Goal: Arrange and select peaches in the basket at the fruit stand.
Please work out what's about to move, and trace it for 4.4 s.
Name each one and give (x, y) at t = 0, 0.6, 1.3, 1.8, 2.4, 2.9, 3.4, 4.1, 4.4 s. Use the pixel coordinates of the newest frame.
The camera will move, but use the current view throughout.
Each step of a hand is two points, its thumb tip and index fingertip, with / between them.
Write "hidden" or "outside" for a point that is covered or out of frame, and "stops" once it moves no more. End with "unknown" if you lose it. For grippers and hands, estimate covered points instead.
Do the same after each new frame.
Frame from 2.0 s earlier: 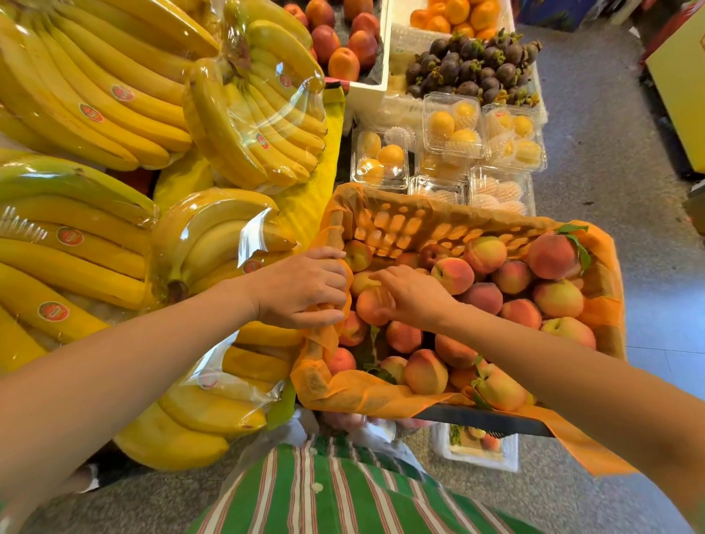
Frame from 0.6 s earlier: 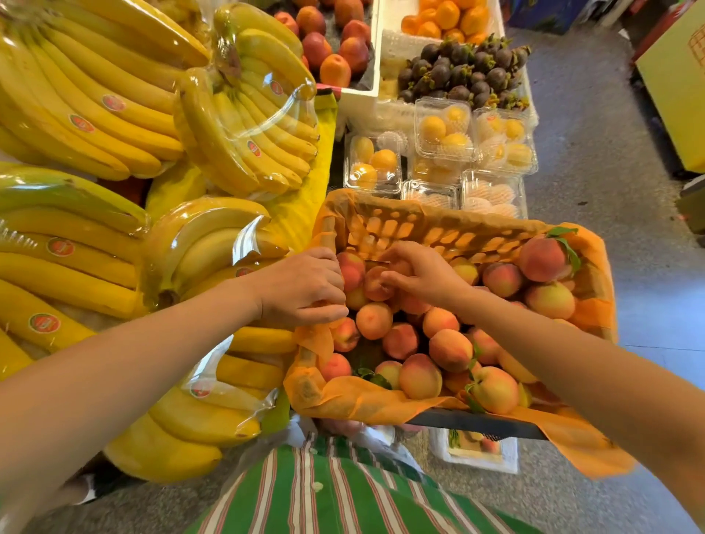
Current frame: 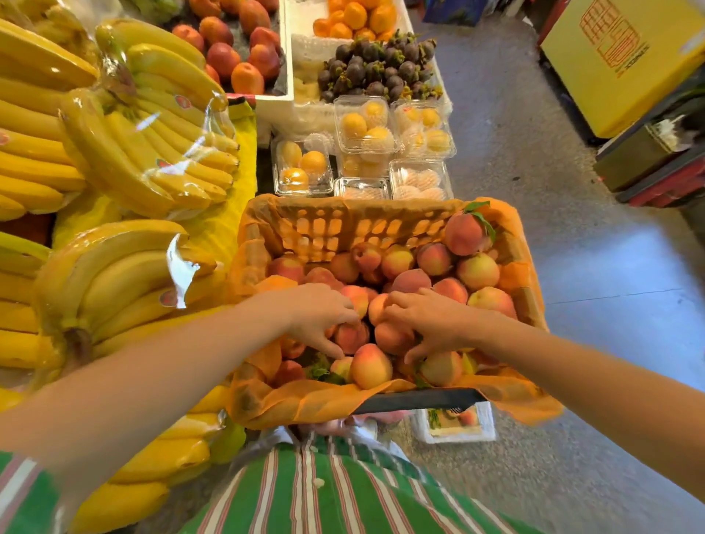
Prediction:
large red peach with leaves: (464, 233) (464, 233) (464, 233) (464, 233) (464, 233) (464, 233) (464, 233) (457, 240) (460, 251)
yellow peach with pink blush: (371, 367) (363, 366) (305, 355) (318, 358) stops
orange-red peach: (394, 336) (415, 318) (369, 370) stops
dusky pink peach: (411, 284) (411, 284) (411, 284) (406, 289) (404, 288) (355, 340) (350, 306) stops
dark red peach: (434, 259) (434, 259) (434, 259) (434, 259) (434, 259) (434, 259) (434, 261) (424, 267) (414, 268)
left hand: (343, 355)/(348, 321) (363, 385)/(377, 350) (319, 345)/(314, 330) (357, 322)/(372, 279) (353, 279)/(344, 244) (334, 261)/(345, 240) (377, 276)/(378, 261) (432, 282)/(425, 251) (424, 286)/(425, 255)
right hand: (401, 359)/(377, 311) (411, 336)/(400, 296) (375, 363)/(366, 342) (407, 296)/(397, 269) (407, 304)/(403, 270) (360, 358)/(349, 319) (431, 273)/(435, 250) (446, 255)/(467, 219) (450, 268)/(470, 233)

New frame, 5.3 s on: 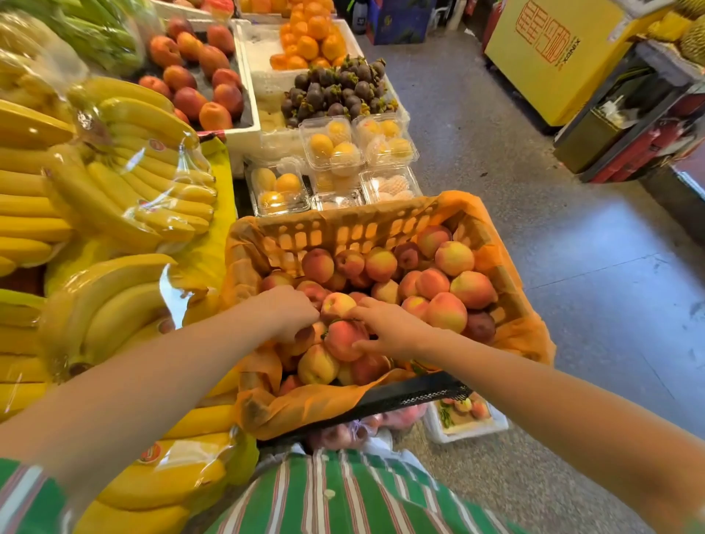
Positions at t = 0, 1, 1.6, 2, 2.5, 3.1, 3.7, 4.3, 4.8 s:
large pink and yellow peach: (473, 290) (471, 288) (390, 322) (389, 337) stops
yellow peach with red patch: (454, 258) (454, 258) (454, 258) (454, 258) (452, 259) (446, 265) (372, 303) (339, 275) (336, 277)
pink and yellow peach: (446, 313) (446, 310) (352, 271) (356, 274) (361, 276) (367, 279) (367, 279) hidden hidden
coral pink peach: (432, 283) (432, 283) (432, 283) (432, 283) (432, 282) (406, 278) (300, 367) (285, 372) (285, 372)
left hand: (298, 332)/(302, 322) (460, 327)/(445, 293) (357, 293)/(361, 254) (369, 293)/(369, 254) (431, 295)/(421, 268) (410, 286)/(410, 271) (298, 378)/(315, 353) (301, 295)/(299, 283) (302, 281)/(298, 274)
right hand: (352, 345)/(342, 314) (477, 307)/(450, 265) (397, 336)/(381, 299) (399, 338)/(384, 312) (455, 279)/(440, 243) (444, 282)/(439, 248) (375, 319)/(370, 280) (339, 290)/(338, 256) (350, 286)/(338, 252)

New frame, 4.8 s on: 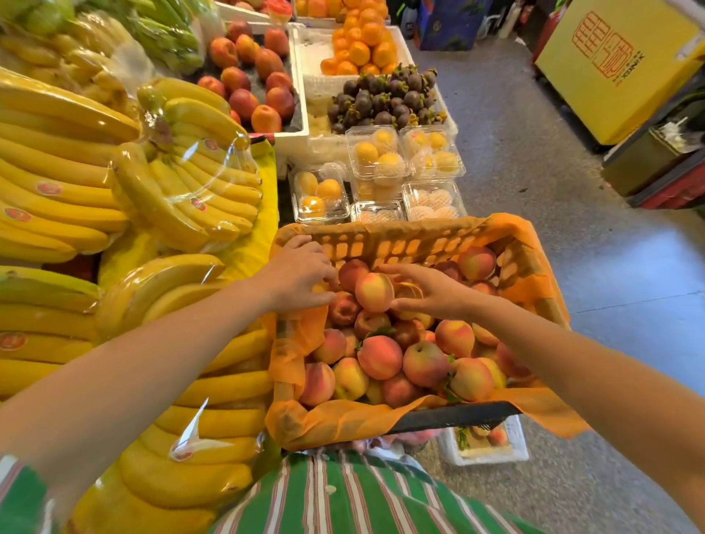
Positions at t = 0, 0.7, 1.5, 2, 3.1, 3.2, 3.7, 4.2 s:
large pink and yellow peach: (426, 363) (430, 366) (385, 283) (348, 268) (327, 273) stops
yellow-pink peach with leaf: (470, 379) (468, 377) (446, 295) hidden (442, 296) (444, 296) (445, 308) (423, 356)
left hand: (341, 294)/(337, 286) (427, 381)/(444, 344) (400, 286)/(394, 261) (320, 261)/(314, 238) (385, 338)/(400, 309) (387, 337)/(408, 297) (391, 335)/(394, 312) (394, 338)/(397, 326)
right hand: (389, 304)/(379, 267) (469, 389)/(459, 356) (427, 294)/(426, 254) (343, 288)/(352, 245) (437, 303)/(434, 270) (438, 316)/(437, 271) (435, 326)/(439, 291) (430, 358)/(419, 331)

